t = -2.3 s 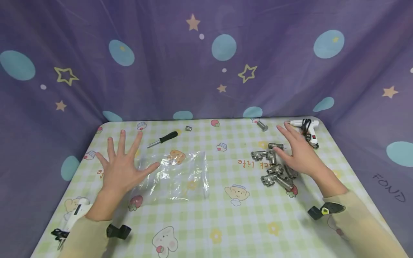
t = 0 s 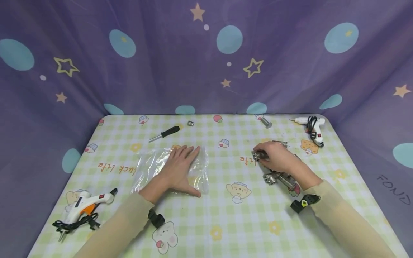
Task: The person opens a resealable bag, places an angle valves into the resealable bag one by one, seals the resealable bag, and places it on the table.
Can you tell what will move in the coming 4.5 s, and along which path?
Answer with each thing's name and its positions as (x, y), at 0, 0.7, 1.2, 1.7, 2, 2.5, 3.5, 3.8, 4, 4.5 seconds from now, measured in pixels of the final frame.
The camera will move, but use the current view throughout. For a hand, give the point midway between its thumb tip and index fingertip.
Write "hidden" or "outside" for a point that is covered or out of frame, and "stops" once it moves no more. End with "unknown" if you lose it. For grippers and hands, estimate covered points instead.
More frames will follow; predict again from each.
chrome angle valve: (259, 155) (247, 152) (228, 155) (212, 160) (208, 163) (204, 167) (199, 173) (197, 174) stops
left hand: (195, 170) (198, 165) (201, 165) (202, 165) stops
right hand: (252, 155) (237, 152) (219, 157) (204, 163) (199, 165) (197, 169) (194, 176) stops

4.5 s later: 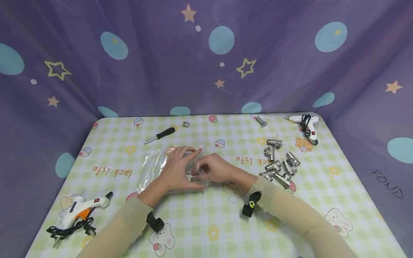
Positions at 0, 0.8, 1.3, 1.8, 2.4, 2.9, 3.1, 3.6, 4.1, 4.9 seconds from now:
chrome angle valve: (274, 143) (274, 143) (274, 143) (274, 143) (274, 144) (275, 144) (275, 142) (266, 134) (247, 137) (210, 156)
right hand: (189, 178) (210, 161) (249, 143) (272, 140) (271, 145) (272, 146) (272, 144) (263, 135) (244, 140) (207, 159)

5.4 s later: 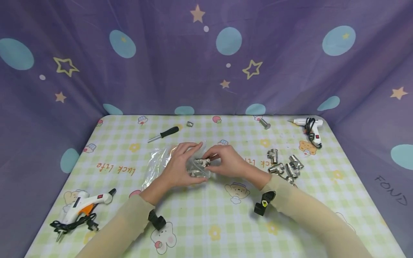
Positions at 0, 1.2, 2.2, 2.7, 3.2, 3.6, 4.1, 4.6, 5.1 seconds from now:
chrome angle valve: (272, 155) (272, 155) (272, 155) (272, 155) (272, 154) (273, 153) (263, 146) (233, 148) (217, 150)
right hand: (199, 164) (204, 157) (211, 156) (255, 140) (267, 152) (264, 156) (255, 149) (227, 152) (213, 155)

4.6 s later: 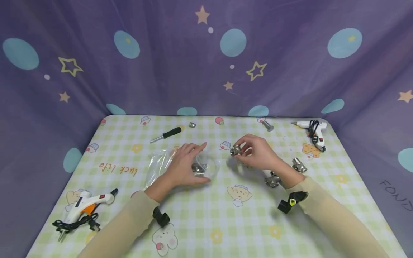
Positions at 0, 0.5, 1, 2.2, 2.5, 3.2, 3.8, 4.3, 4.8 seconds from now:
chrome angle valve: (236, 150) (220, 152) (207, 158) (199, 165) (199, 167) hidden hidden hidden hidden
right hand: (230, 153) (215, 156) (207, 161) (198, 163) (204, 160) (243, 148) (262, 152) (267, 166) (266, 185)

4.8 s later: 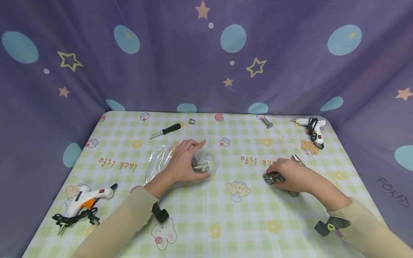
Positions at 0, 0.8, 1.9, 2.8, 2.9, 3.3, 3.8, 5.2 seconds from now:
chrome angle valve: (270, 178) (261, 170) (232, 149) (204, 161) (203, 162) (201, 165) (201, 165) hidden
right hand: (264, 181) (253, 172) (223, 150) (199, 160) (199, 161) (206, 158) (225, 155) (271, 166)

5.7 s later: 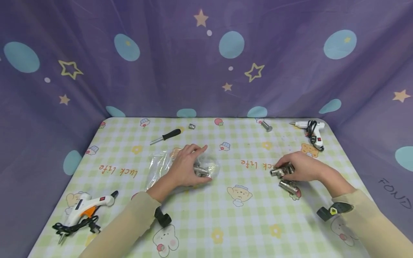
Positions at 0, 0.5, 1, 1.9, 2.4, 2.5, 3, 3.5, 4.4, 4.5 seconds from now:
chrome angle valve: (279, 172) (275, 169) (262, 157) (226, 155) (214, 159) (212, 159) (207, 162) (204, 165) stops
right hand: (274, 174) (270, 171) (256, 158) (219, 156) (207, 162) (206, 162) (201, 161) (204, 163) (214, 156) (218, 154)

